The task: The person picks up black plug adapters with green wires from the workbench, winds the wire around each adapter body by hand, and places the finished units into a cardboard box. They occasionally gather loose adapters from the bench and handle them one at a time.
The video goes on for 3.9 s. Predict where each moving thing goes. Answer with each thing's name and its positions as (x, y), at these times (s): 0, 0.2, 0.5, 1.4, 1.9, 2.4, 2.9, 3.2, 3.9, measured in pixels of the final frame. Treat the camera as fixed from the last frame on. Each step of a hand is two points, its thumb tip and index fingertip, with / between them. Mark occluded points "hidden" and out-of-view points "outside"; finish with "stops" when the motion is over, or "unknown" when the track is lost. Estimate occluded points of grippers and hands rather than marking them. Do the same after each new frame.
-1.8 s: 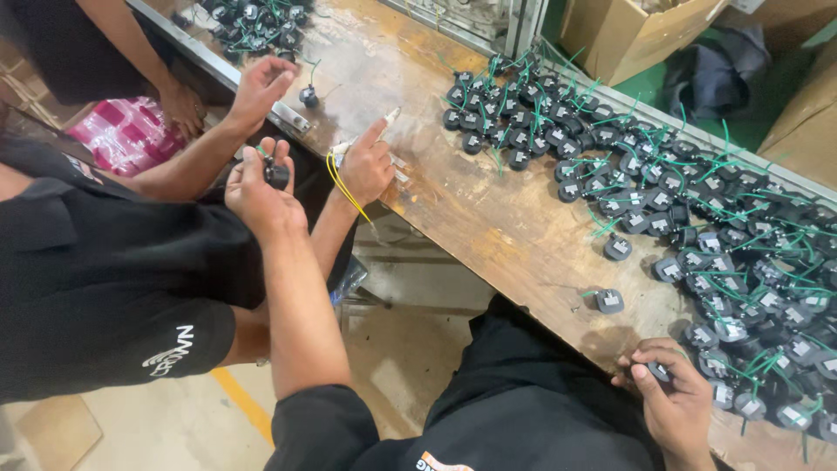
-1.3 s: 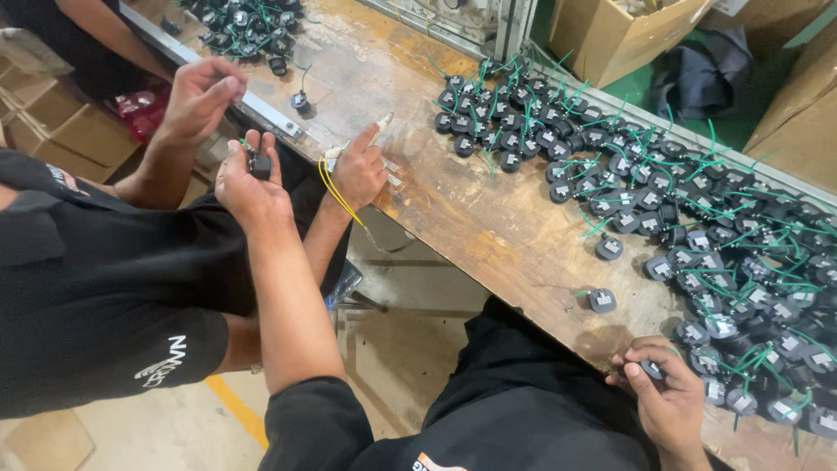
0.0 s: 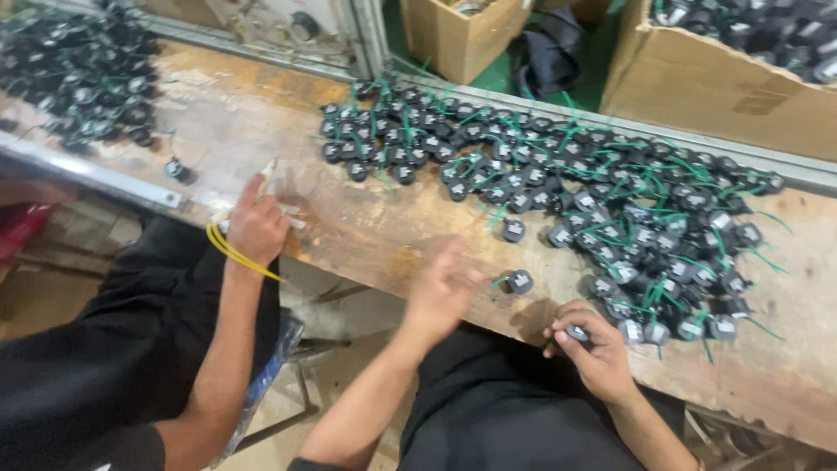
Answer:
black adapter with green wire: (578, 335) (577, 334) (570, 332) (550, 324) (553, 343) (549, 340) (553, 327) (555, 324) (579, 310)
black adapter with green wire: (519, 281) (518, 287) (523, 301) (541, 346) (576, 358) (572, 355) (561, 361) (607, 331) (608, 330)
black adapter with green wire: (456, 191) (456, 191) (456, 191) (456, 191) (445, 179) (448, 235) (448, 235) (448, 236) (554, 322)
left hand: (469, 272)/(459, 236) (511, 282)/(529, 269) (501, 311)/(504, 297) (537, 333)/(527, 321) (449, 210)/(449, 198) (553, 321)/(553, 312) (537, 334)/(515, 320) (451, 250)/(450, 230) (529, 314)/(538, 304)
right hand: (558, 334)/(556, 330) (558, 336)/(555, 330) (551, 335)/(549, 325) (526, 360)/(529, 333) (529, 359)/(536, 340) (531, 355)/(542, 318) (518, 360)/(529, 331) (570, 338)/(556, 304) (560, 331)/(562, 303)

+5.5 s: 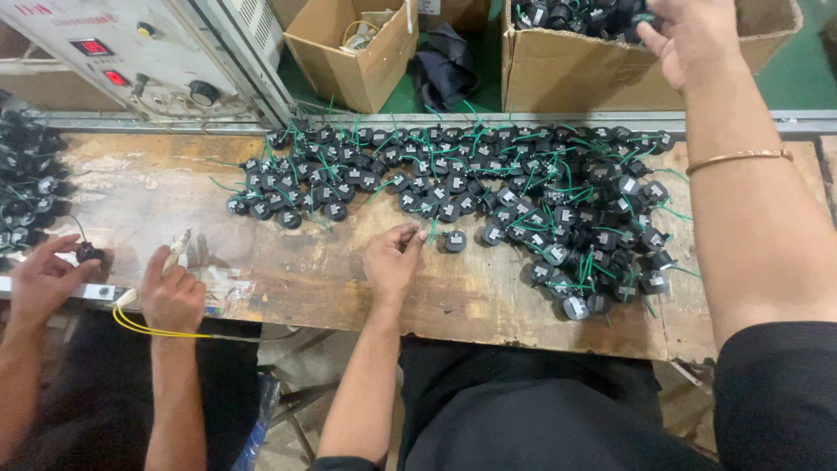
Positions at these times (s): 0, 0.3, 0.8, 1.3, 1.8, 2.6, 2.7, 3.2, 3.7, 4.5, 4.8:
black adapter with green wire: (454, 241) (406, 237) (503, 310) (505, 320) (510, 315) (507, 320) (507, 321) (505, 325) (508, 333) (525, 326) (530, 325)
bunch of loose black adapters: (307, 187) (307, 187) (307, 187) (307, 187) (307, 187) (307, 187) (307, 187) (301, 179) (360, 200) (469, 249) (469, 249)
left hand: (420, 234)/(413, 226) (401, 242)/(400, 239) (477, 288)/(487, 281) (436, 249)/(433, 245) (407, 236)/(409, 211) (497, 314)/(496, 305) (504, 318)/(490, 312) (320, 164)/(291, 156) (397, 213)/(371, 197) (451, 315)/(456, 299) (427, 295)/(431, 281)

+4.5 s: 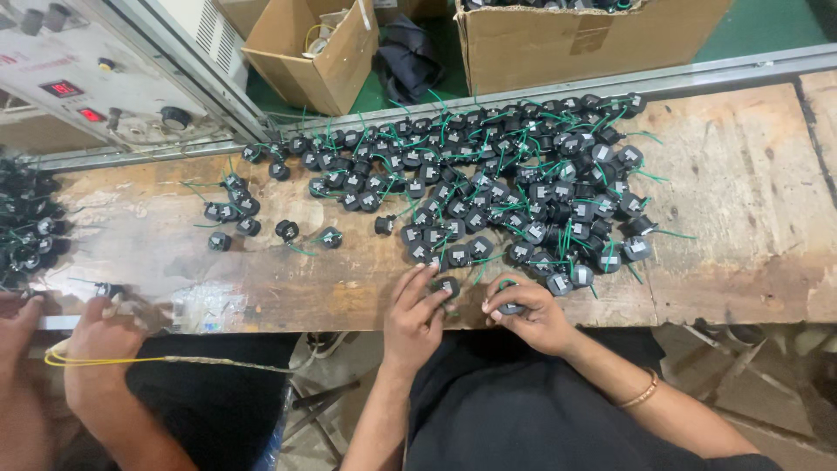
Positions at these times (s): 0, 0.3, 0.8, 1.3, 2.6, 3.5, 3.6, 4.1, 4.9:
black adapter with green wire: (446, 288) (433, 295) (469, 291) (494, 309) (526, 310) (541, 286) (544, 284) (539, 296) (544, 294)
black adapter with green wire: hidden hidden hidden hidden (473, 314) (515, 283) (519, 278) (518, 281) (523, 284)
black adapter with green wire: hidden hidden hidden hidden (416, 271) (414, 268) (406, 280) (495, 305) (499, 308)
left hand: (445, 305)/(447, 288) (420, 288)/(422, 273) (454, 291)/(439, 264) (490, 312)/(478, 305) (456, 290)/(457, 278) (422, 270)/(414, 249) (418, 273)/(412, 259) (487, 287)/(480, 281) (271, 398)/(321, 360)
right hand: (494, 314)/(487, 312) (500, 315)/(496, 314) (498, 318)/(491, 278) (486, 331)/(486, 298) (500, 332)/(488, 289) (522, 301)/(502, 274) (527, 295)/(505, 264) (508, 310)/(504, 264) (513, 313)/(505, 280)

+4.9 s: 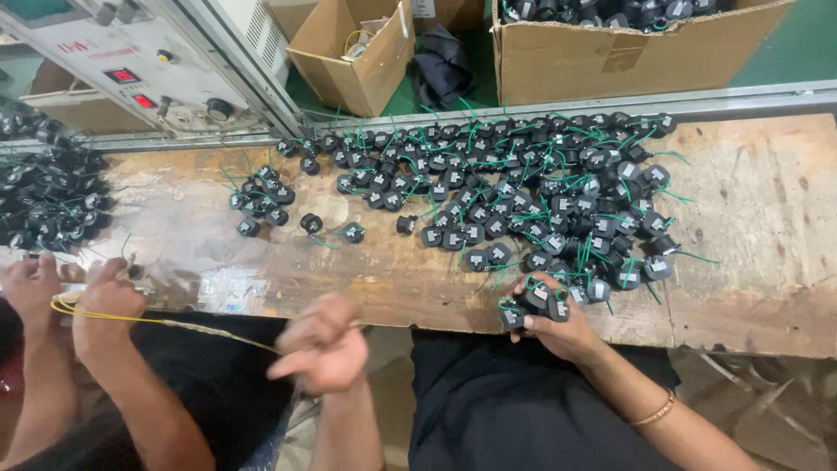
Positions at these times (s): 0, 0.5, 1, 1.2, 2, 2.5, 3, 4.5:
black adapter with green wire: hidden hidden hidden hidden (517, 313) (509, 326) (511, 330) (531, 327)
left hand: (284, 379)/(333, 350) (204, 367)/(265, 340) (387, 244)/(384, 231) (451, 263)/(436, 223) (511, 297)/(509, 284) (511, 321)/(491, 309) (516, 335)/(489, 327) (410, 266)/(388, 230)
right hand: (525, 323)/(520, 290) (526, 319)/(519, 285) (525, 322)/(520, 292) (524, 324)/(520, 293) (529, 318)/(532, 273) (523, 333)/(525, 292) (526, 338)/(524, 297) (548, 324)/(535, 282)

